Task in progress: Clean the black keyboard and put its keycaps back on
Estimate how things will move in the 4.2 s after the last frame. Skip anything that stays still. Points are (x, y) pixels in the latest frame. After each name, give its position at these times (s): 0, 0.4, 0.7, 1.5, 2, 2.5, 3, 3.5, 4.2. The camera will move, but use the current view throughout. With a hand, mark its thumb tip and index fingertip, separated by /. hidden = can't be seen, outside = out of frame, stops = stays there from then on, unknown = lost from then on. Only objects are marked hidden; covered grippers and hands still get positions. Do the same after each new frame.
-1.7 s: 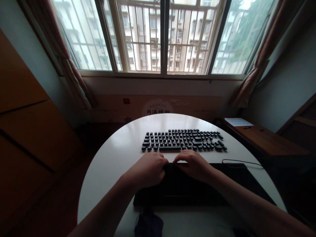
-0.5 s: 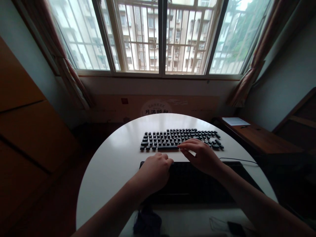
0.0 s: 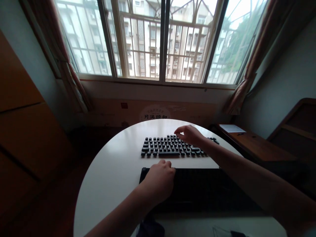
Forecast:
black-handled wire keycap puller: (238, 234) (238, 234) (238, 234) (238, 234) (238, 234) (234, 231) (208, 224) (203, 233) (201, 233)
black keycap: (168, 136) (168, 136) (168, 136) (181, 151) (186, 154) (190, 157) (182, 165) (179, 168) (179, 168)
left hand: (169, 179)/(173, 179) (168, 181)/(172, 179) (168, 181)/(172, 179) (150, 151)/(154, 154) (192, 198)/(191, 202) (213, 230)/(211, 227) (193, 224)/(191, 222) (190, 231)/(183, 229) (172, 167)/(178, 168)
right hand: (177, 134)/(175, 135) (171, 135)/(168, 135) (170, 136)/(168, 136) (184, 152)/(180, 152) (189, 158)/(187, 157) (192, 160)/(188, 157) (185, 168)/(182, 168) (182, 170)/(178, 171) (189, 155)/(186, 157)

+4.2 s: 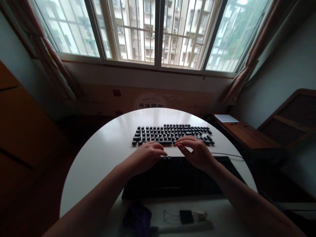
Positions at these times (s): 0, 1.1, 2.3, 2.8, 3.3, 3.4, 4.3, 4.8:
black keycap: (165, 125) (165, 124) (173, 155) (174, 157) stops
left hand: (161, 156)/(168, 157) (162, 169)/(170, 160) (150, 138)/(147, 146) (150, 139)/(147, 147) (151, 140)/(148, 148) (151, 140)/(148, 147) (162, 155)/(165, 156) (163, 162)/(174, 160)
right hand: (179, 145)/(176, 147) (166, 124)/(164, 124) (177, 157)/(170, 154) (177, 159)/(166, 149) (176, 160)/(166, 149) (176, 160)/(166, 149) (180, 152)/(171, 140) (175, 124)/(171, 123)

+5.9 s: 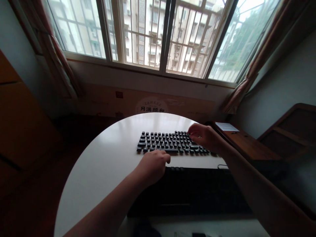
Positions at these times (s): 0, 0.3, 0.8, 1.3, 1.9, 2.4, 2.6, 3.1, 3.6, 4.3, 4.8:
black keycap: (189, 135) (195, 163) (189, 166) stops
black keycap: (176, 132) (176, 132) (176, 132) (176, 132) (176, 132) (176, 132) (176, 132) (176, 131) (186, 128) (193, 167) (193, 168)
left hand: (161, 162)/(169, 164) (159, 155)/(165, 159) (158, 154)/(162, 158) (161, 156)/(165, 161) (170, 165)/(177, 166) (187, 181)/(189, 168) (187, 183)/(189, 168) (187, 187)/(189, 169) (186, 187)/(189, 169) (176, 168)/(176, 161) (175, 169)/(175, 167)
right hand: (190, 136)/(188, 134) (197, 164)/(191, 159) (192, 169)/(181, 159) (193, 169)/(180, 155) (192, 166)/(181, 149) (190, 137)/(185, 135) (182, 129)/(178, 128) (178, 131)/(175, 131) (187, 131)/(184, 128) (199, 171)/(190, 169) (195, 171)/(189, 173)

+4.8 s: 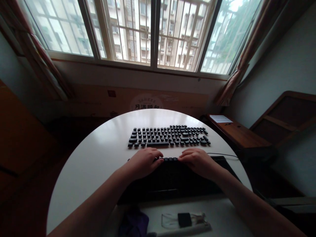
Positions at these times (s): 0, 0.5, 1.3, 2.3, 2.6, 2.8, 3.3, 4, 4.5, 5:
black keycap: (171, 126) (171, 126) (171, 126) (171, 126) (170, 127) (168, 126) (176, 124) (185, 156) stops
left hand: (162, 161)/(163, 160) (161, 161)/(162, 160) (160, 161)/(161, 160) (154, 155)/(149, 160) (154, 155)/(149, 161) (154, 156)/(149, 161) (154, 157)/(148, 161) (155, 158)/(149, 161) stops
right hand: (183, 162)/(177, 164) (183, 160)/(181, 161) (184, 160)/(183, 163) (172, 126)/(171, 125) (170, 127)/(170, 127) (167, 125)/(169, 124) (178, 125)/(176, 124) (187, 159)/(183, 159) (185, 161)/(184, 160) (195, 155)/(186, 159)

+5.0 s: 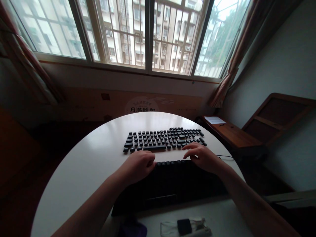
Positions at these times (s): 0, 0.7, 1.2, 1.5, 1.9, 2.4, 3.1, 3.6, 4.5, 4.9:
black keycap: (171, 129) (171, 129) (169, 129) (169, 129) (162, 145) (168, 162) (188, 149) (187, 158) (187, 160) (189, 161)
left hand: (153, 163)/(147, 167) (153, 166)/(148, 170) (153, 166)/(150, 171) (153, 166)/(149, 171) (155, 154)/(149, 159) (165, 165)/(165, 167) (161, 162)/(160, 166) (160, 164)/(158, 169) (162, 165)/(160, 169) (163, 169)/(169, 161)
right hand: (193, 158)/(184, 162) (170, 124)/(170, 123) unknown

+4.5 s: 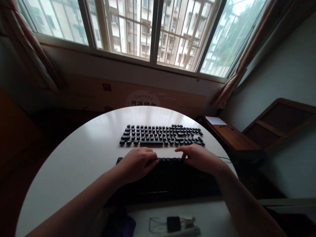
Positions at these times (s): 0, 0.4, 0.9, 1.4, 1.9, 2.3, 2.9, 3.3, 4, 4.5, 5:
black keycap: (173, 126) (173, 126) (173, 126) (173, 126) (172, 125) (172, 120) (192, 154) (189, 159) stops
left hand: (157, 161)/(155, 165) (158, 165)/(165, 158) (158, 168)/(165, 158) (157, 168)/(165, 160) (156, 169)/(164, 161) (156, 169)/(164, 161) (158, 168)/(166, 161) stops
right hand: (187, 160)/(173, 152) (187, 156)/(177, 146) (187, 158)/(176, 150) (176, 124)/(174, 123) (173, 126)/(172, 124) (172, 121)/(171, 121) (195, 156)/(192, 155) (192, 161)/(188, 161) (190, 163)/(187, 163) (191, 162)/(187, 164) (189, 157)/(183, 150)

